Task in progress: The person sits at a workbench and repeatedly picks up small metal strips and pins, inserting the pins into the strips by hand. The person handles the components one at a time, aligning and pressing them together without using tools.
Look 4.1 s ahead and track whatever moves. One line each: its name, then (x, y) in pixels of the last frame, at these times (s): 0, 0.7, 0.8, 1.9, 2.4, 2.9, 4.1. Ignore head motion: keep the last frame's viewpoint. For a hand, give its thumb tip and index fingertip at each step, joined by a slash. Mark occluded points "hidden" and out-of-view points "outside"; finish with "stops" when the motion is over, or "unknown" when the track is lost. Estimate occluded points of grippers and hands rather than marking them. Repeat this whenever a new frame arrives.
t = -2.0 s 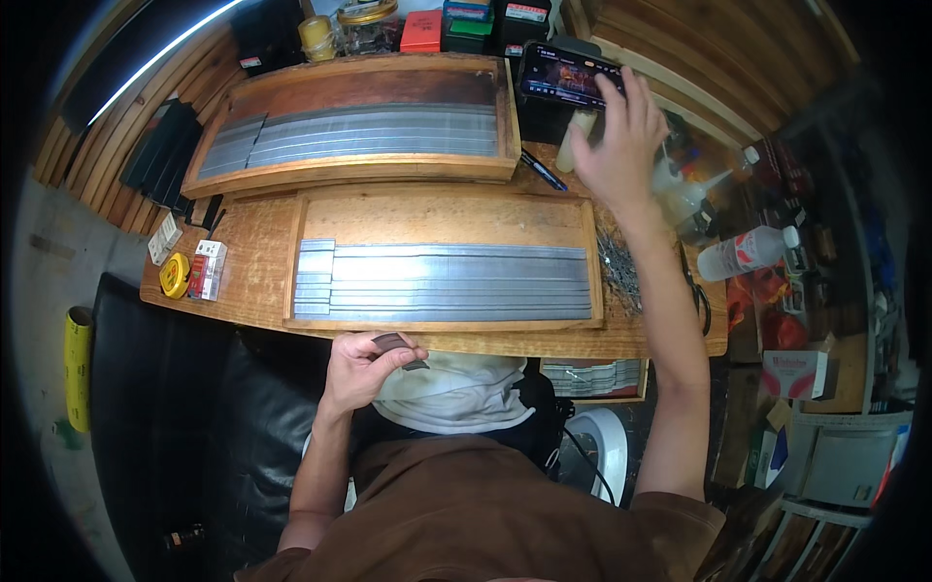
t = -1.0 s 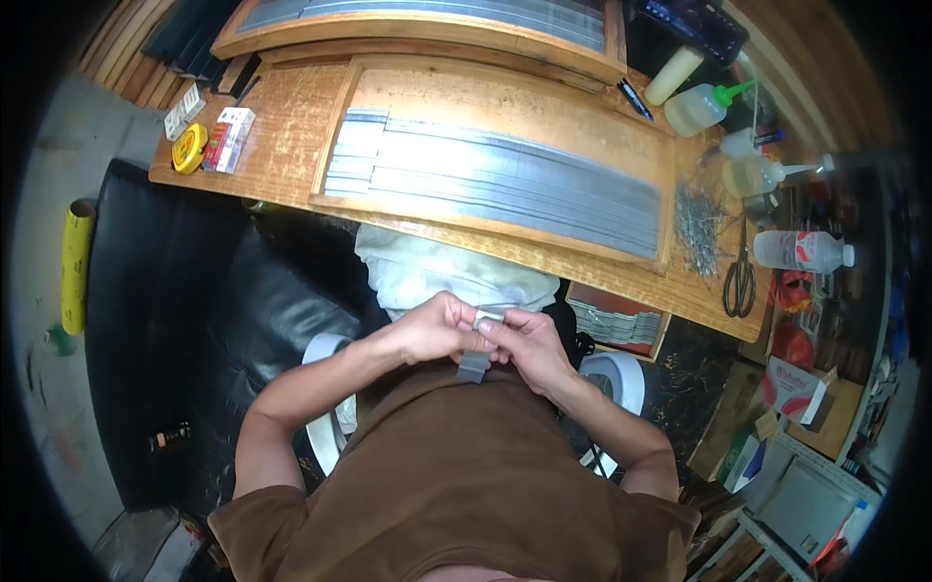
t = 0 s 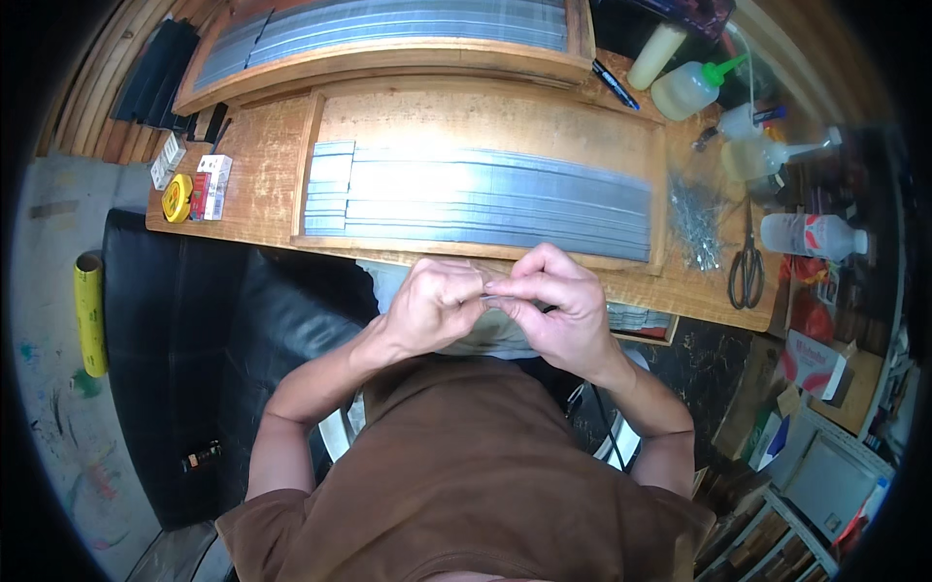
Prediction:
small stack of thin metal strips: (491, 297) (490, 282) (483, 292) (491, 316) (479, 320) (470, 287) (470, 355)
left hand: (477, 302)/(499, 291) (495, 296)/(497, 287) (494, 304)/(493, 298) (500, 315)/(506, 312) (490, 328)/(496, 316) (475, 289)/(492, 278) (487, 350)/(493, 354)
right hand: (499, 306)/(491, 286) (491, 302)/(490, 274) (491, 307)/(491, 276) (478, 361)/(474, 350) (488, 370)/(493, 349) (478, 296)/(468, 279) (477, 332)/(474, 329)

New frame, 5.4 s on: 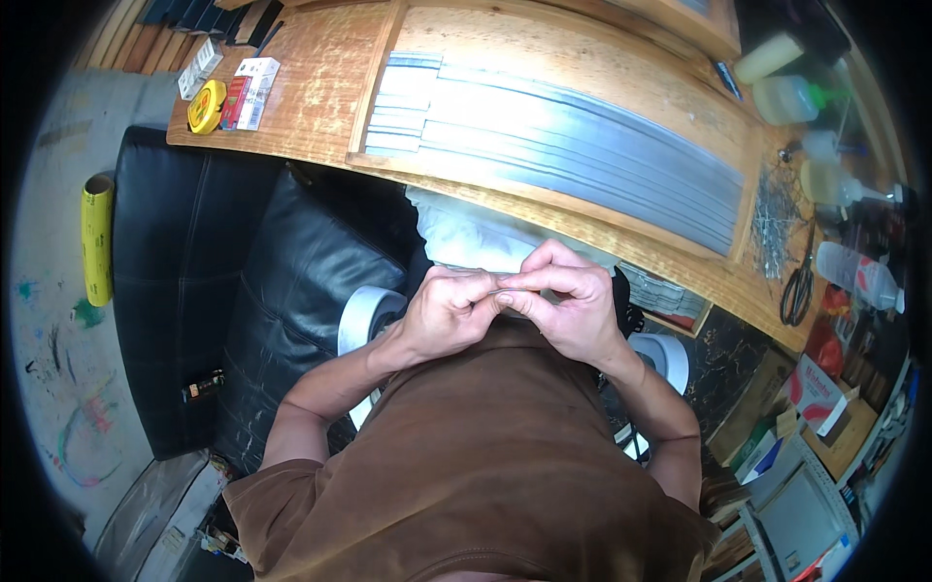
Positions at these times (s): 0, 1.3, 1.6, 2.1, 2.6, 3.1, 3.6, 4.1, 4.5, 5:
small stack of thin metal strips: (498, 290) (497, 247) (479, 270) (472, 275) (478, 277) (483, 275) stops
left hand: (509, 296)/(515, 288) (507, 248)/(522, 238) (487, 271)/(493, 265) (481, 279)/(487, 275) (487, 282)/(501, 266) (491, 280)/(507, 262) (496, 278)/(506, 262) (499, 277)/(509, 262) stops
right hand: (504, 295)/(501, 279) (504, 253)/(499, 234) (479, 277)/(473, 257) (480, 282)/(475, 262) (490, 286)/(495, 274) (496, 287)/(499, 270) (501, 282)/(506, 269) (504, 279)/(512, 271) (507, 275)/(514, 270) (543, 268)/(549, 266)

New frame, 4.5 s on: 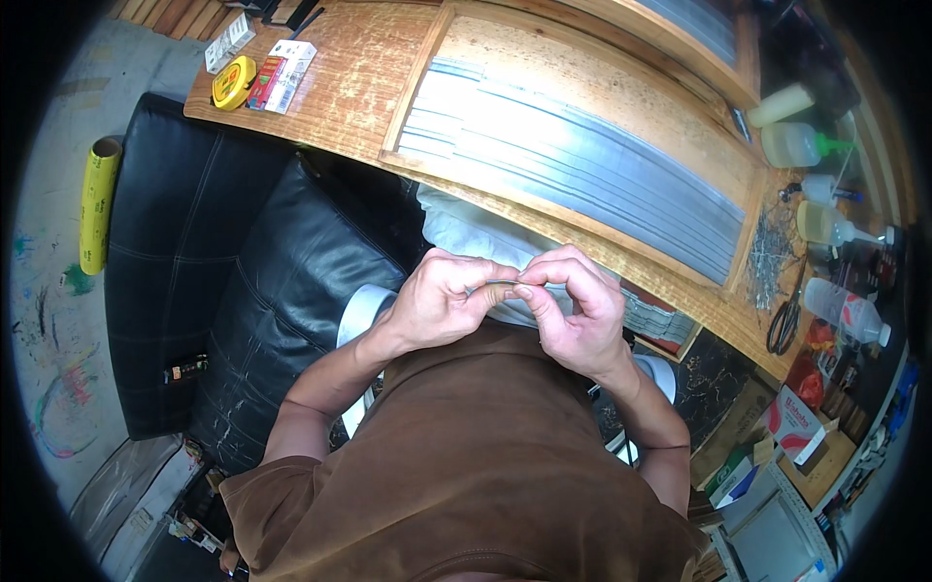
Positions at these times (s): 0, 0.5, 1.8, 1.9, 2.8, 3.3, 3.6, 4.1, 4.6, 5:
small stack of thin metal strips: (499, 282) (500, 281) (577, 253) (581, 254) (572, 257) (537, 316) (539, 287) (521, 299) stops
shallow wooden tray with rows of metal strips: (581, 134) (581, 134) (581, 134) (582, 140) (562, 130) stops
left hand: (514, 289)/(522, 273) (516, 285)/(527, 273) (585, 259)/(606, 248) (587, 261)/(607, 250) (571, 260)/(584, 254) (555, 312)/(563, 315) (557, 284)/(560, 290) (527, 307)/(541, 293) stops
right hand: (520, 287)/(529, 283) (556, 283)/(564, 282) (728, 251)/(743, 240) (733, 254)/(743, 251) (578, 269)/(586, 245) (550, 302)/(541, 282) (553, 263)/(542, 255) (528, 307)/(534, 292) (533, 304)/(539, 287) (534, 302)/(542, 293)

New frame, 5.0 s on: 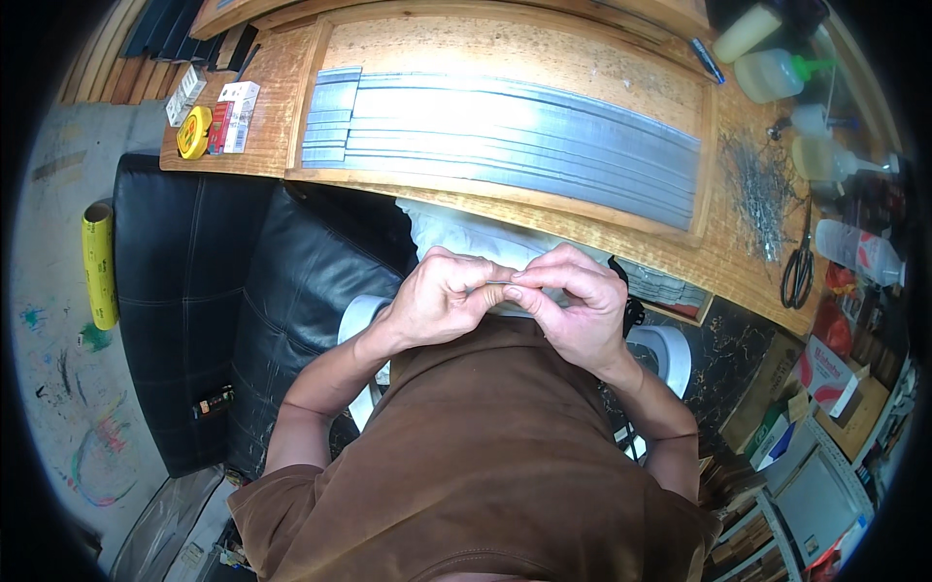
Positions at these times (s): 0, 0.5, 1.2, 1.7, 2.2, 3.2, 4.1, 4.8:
small stack of thin metal strips: (497, 284) (497, 282) (490, 275) (531, 251) (529, 246) (501, 289) (517, 292) (518, 270)
left hand: (511, 291)/(521, 276) (511, 289)/(520, 275) (503, 276)/(524, 260) (530, 253)/(568, 232) (530, 248)/(550, 235) (519, 294)/(525, 282) (508, 283)/(532, 288) (519, 271)/(507, 279)
right hand: (511, 290)/(515, 280) (516, 285)/(521, 278) (566, 277)/(573, 268) (621, 251)/(622, 243) (544, 254)/(537, 231) (512, 293)/(512, 278) (527, 292)/(530, 270) (513, 282)/(514, 257)

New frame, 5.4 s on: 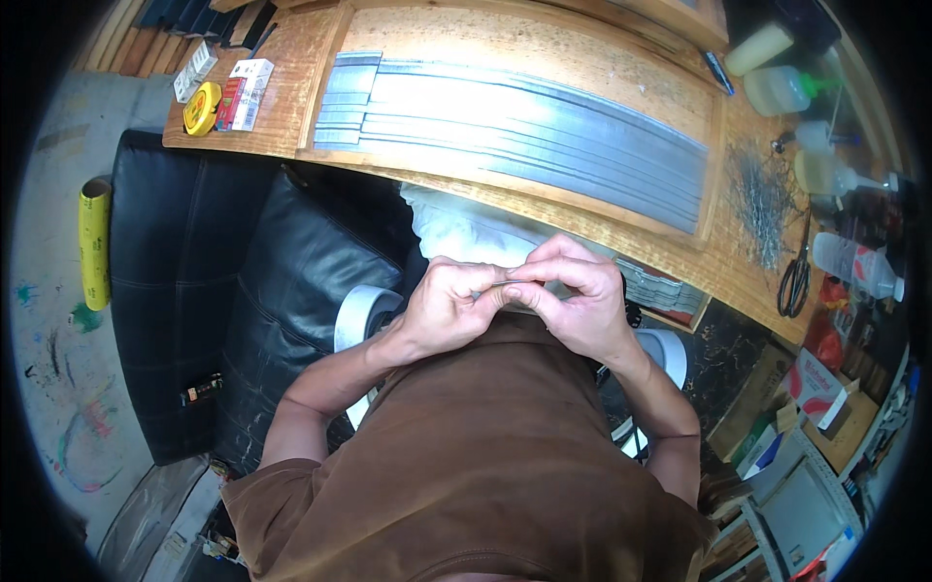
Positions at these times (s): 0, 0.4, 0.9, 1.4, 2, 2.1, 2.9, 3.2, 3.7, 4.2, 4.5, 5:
small stack of thin metal strips: (501, 284) (500, 283) (501, 283) (501, 286) (505, 284) (504, 284) (506, 283) (508, 269) (550, 252) (543, 242) (535, 253) (532, 270)
left hand: (515, 288)/(527, 274) (517, 290)/(525, 274) (522, 288)/(529, 277) (517, 290)/(519, 289) (525, 289)/(528, 282) (527, 289)/(529, 283) (527, 291)/(533, 275) (525, 272)/(541, 249) (547, 252)/(578, 235) (551, 232)/(568, 226) (557, 260)/(552, 263) (550, 266)/(554, 268)
right hand: (509, 291)/(510, 273) (511, 291)/(513, 275) (515, 290)/(515, 271) (510, 292)/(510, 273) (513, 290)/(517, 276) (515, 289)/(519, 276) (519, 284)/(523, 274) (718, 248)/(727, 242) (581, 256)/(583, 242) (556, 245)/(557, 218) (554, 254)/(561, 241) (545, 243)/(537, 248)

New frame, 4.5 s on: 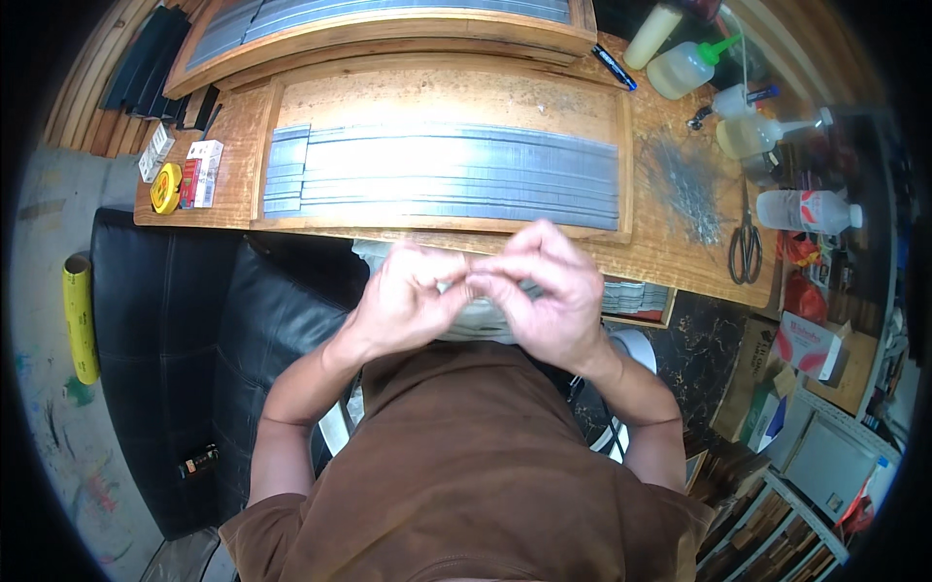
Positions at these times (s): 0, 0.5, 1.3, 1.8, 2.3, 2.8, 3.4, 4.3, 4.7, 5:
small stack of thin metal strips: (462, 281) (474, 299) (446, 316) (446, 317) (449, 313) (469, 298) (445, 316) stops
left hand: (486, 284)/(483, 287) (489, 292)/(495, 293) (459, 316)/(461, 313) (460, 316)/(470, 309) (475, 319)/(476, 317) (483, 288)/(493, 289) (458, 320)/(465, 312) (460, 317)/(464, 302) stops
right hand: (476, 278)/(478, 265) (481, 272)/(475, 277) (452, 322)/(446, 301) (452, 319)/(446, 302) (457, 305)/(458, 294) (480, 266)/(469, 273) (453, 320)/(452, 307) (445, 322)/(441, 299) (447, 326)/(440, 307) (445, 324)/(441, 308)

